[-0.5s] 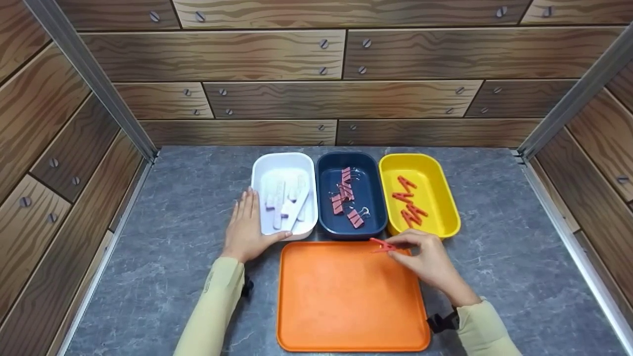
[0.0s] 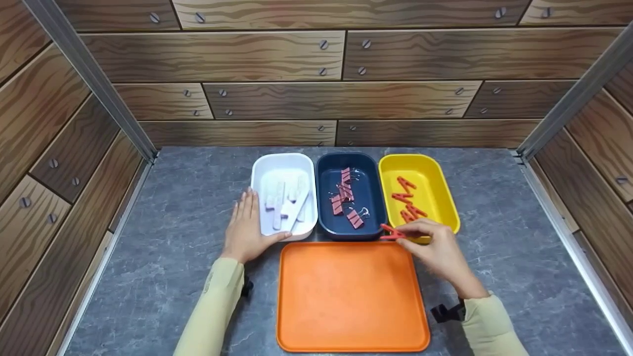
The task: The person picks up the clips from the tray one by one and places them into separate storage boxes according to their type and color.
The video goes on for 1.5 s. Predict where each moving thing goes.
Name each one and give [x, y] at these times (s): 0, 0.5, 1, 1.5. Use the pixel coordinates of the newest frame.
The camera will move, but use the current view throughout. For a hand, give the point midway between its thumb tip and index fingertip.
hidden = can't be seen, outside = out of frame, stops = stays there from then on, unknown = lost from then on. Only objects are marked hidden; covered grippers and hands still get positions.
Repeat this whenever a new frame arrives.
red clothespin: [393, 233] [409, 214] [428, 190] [434, 187]
right hand: [402, 238] [418, 219] [437, 197] [444, 193]

